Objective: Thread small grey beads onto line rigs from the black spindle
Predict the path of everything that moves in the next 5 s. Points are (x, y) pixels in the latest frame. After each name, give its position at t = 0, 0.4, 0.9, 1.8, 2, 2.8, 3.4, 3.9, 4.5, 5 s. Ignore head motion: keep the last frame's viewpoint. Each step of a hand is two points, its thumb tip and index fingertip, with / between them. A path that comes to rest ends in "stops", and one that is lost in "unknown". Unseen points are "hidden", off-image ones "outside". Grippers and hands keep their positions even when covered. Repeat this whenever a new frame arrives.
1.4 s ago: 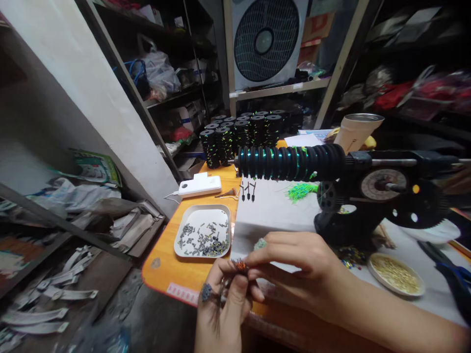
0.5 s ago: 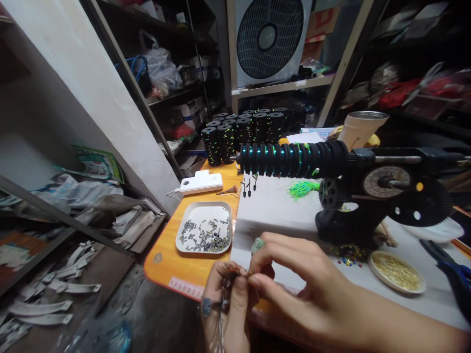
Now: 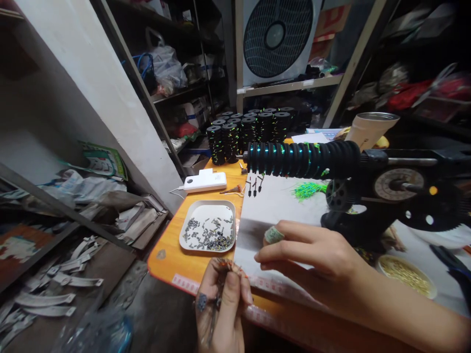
bundle of grey beads on wires: (202, 302) (201, 331) (211, 336) (227, 263) (211, 259) (246, 269) hidden hidden (169, 270) (192, 220)
bundle of orange beads on wires: (229, 266) (225, 278) (228, 284) (239, 252) stops
left hand: (235, 268)/(238, 280) (229, 277)/(233, 283) (237, 282)/(239, 286) (240, 256)/(233, 236) (220, 257)/(223, 261) (257, 269)/(255, 271) unknown
right hand: (274, 257)/(263, 266) (274, 262)/(264, 274) (261, 295)/(257, 288) (272, 263)/(271, 274) (266, 253)/(261, 263) (262, 265)/(261, 276) (267, 257)/(260, 269) (262, 273)/(249, 275) (277, 255)/(270, 266) (271, 253)/(265, 262)

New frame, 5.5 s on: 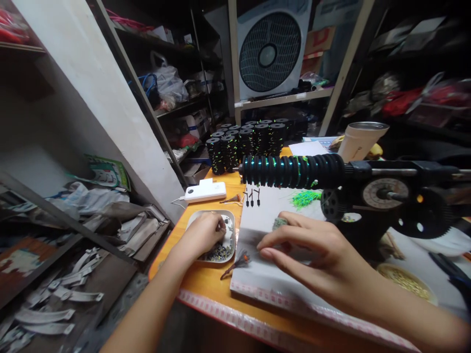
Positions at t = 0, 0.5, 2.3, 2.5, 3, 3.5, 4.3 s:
bundle of grey beads on wires: (200, 243) (212, 260) hidden (240, 289) (201, 292) (200, 293) (193, 316)
left hand: (230, 224)/(225, 227) (240, 258)/(234, 263) (275, 263)/(286, 269) (268, 278)/(272, 285) (244, 279)/(237, 284) (245, 282)/(238, 284) (241, 285)/(238, 293)
right hand: (269, 249)/(264, 257) (268, 269)/(265, 280) (317, 208)/(327, 223) (287, 250)/(299, 262) (261, 287)/(257, 292) (261, 285)/(260, 293) (259, 281)/(256, 283)

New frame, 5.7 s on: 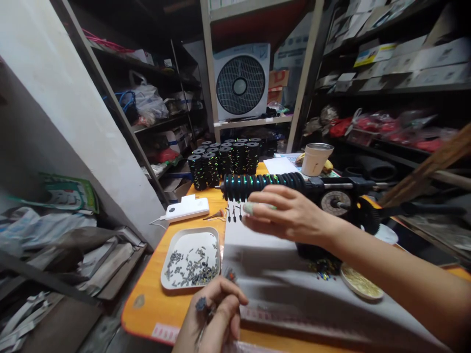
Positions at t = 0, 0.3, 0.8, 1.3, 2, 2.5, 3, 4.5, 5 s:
bundle of grey beads on wires: (202, 305) (206, 298) (211, 289) (224, 293) (205, 303) (210, 302) (161, 333) (205, 298) (195, 310)
bundle of orange beads on wires: (230, 276) (230, 276) (230, 276) (230, 276) (230, 276) (230, 276) (230, 276) (227, 283) (215, 295)
right hand: (252, 232)/(245, 232) (224, 338)/(221, 315) (246, 282)/(248, 297) (238, 286)/(231, 297) (242, 289)/(233, 300) (237, 319)/(232, 315) (250, 287)/(244, 295) (245, 281)/(245, 291) (247, 274)/(237, 283)

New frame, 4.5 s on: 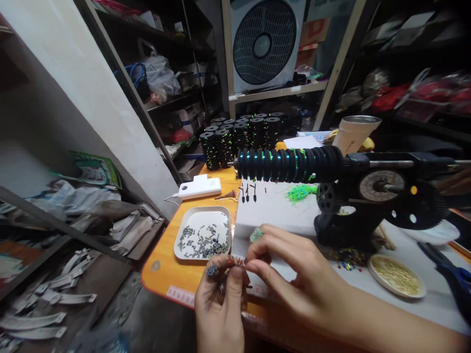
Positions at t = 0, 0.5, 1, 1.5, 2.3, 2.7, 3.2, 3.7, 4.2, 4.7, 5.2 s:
bundle of grey beads on wires: (212, 272) (202, 282) (210, 280) (206, 284) (206, 281) (222, 267) (219, 254) (224, 249) (211, 251) (214, 250) (226, 253)
bundle of orange beads on wires: (235, 261) (221, 270) (225, 271) (222, 273) (220, 270) (232, 264) hidden hidden hidden hidden hidden
left hand: (239, 266)/(236, 263) (229, 272)/(227, 280) (236, 276)/(236, 284) (238, 277)/(234, 289) (232, 271)/(232, 287) (234, 267)/(234, 264) (231, 251)/(235, 255) (239, 257)/(235, 258) (225, 253)/(232, 263) (230, 254)/(234, 264) (241, 262)/(223, 248)
right hand: (256, 261)/(254, 271) (258, 254)/(246, 262) (254, 276)/(243, 278) (254, 278)/(250, 294) (256, 281)/(247, 290) (261, 262)/(260, 271) (250, 257)/(244, 262) (252, 252)/(245, 258) (257, 247)/(247, 253) (255, 251)/(247, 258) (253, 265)/(244, 268)

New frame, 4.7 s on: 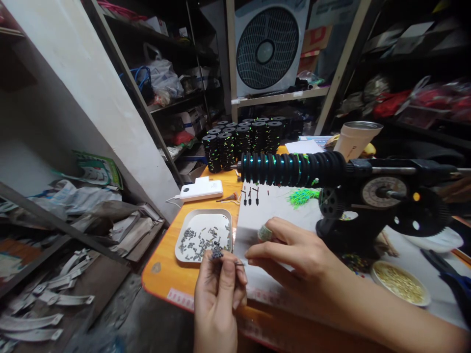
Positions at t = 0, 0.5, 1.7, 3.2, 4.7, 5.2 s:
bundle of grey beads on wires: (217, 253) (229, 256) (230, 265) (227, 269) hidden (215, 238)
left hand: (233, 257)/(237, 268) (245, 266)/(225, 251) (248, 272)/(238, 266) (241, 272)/(234, 281) (174, 282)/(164, 292) (212, 241)/(217, 247)
right hand: (259, 255)/(250, 262) (256, 269)/(247, 272) (255, 266)/(251, 272) (255, 272)/(245, 279) (272, 244)/(258, 250) (265, 256)/(263, 268)

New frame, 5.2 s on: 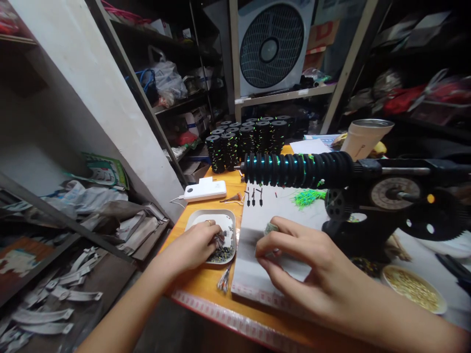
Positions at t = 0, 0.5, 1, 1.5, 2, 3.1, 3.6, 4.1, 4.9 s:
bundle of grey beads on wires: (219, 238) (198, 256) (217, 269) (218, 269) (200, 282) (223, 267) hidden hidden (237, 274)
small dark tube piece: hidden (228, 266) (243, 283) (244, 286) (247, 281) hidden hidden (267, 204) (267, 204)
left hand: (215, 242)/(220, 248) (228, 258)/(223, 261) (241, 278)/(238, 277) (243, 279)/(239, 280) (247, 281)/(236, 285) (254, 269)/(254, 277) unknown
right hand: (269, 259)/(266, 270) (269, 277)/(267, 290) (278, 303)/(286, 323) (277, 304)/(285, 321) (254, 282)/(253, 291) (272, 279)/(253, 276) (274, 237)/(250, 217) (248, 309)/(257, 316) (259, 265)/(257, 279)

